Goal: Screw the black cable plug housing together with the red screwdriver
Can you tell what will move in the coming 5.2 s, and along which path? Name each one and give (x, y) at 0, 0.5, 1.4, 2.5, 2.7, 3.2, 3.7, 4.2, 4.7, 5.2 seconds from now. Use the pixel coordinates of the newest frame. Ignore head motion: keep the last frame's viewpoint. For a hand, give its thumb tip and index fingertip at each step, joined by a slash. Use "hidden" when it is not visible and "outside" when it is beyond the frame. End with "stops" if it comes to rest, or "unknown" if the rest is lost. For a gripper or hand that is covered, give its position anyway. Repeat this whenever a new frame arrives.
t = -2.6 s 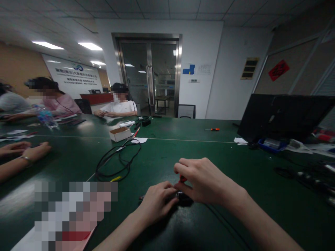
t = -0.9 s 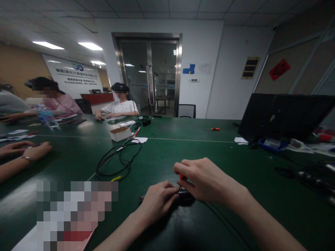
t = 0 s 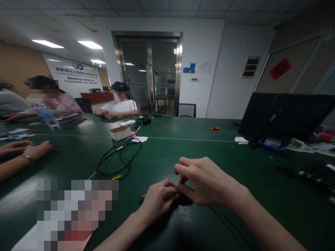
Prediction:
right hand: (180, 183)/(182, 180) (179, 180)/(182, 178) (183, 182)/(180, 176) (183, 181)/(178, 177) (181, 179)/(179, 176) (183, 183)/(178, 180) (177, 179)/(182, 176) (181, 177)/(179, 173) (184, 182)/(179, 177) (178, 181)/(185, 178)

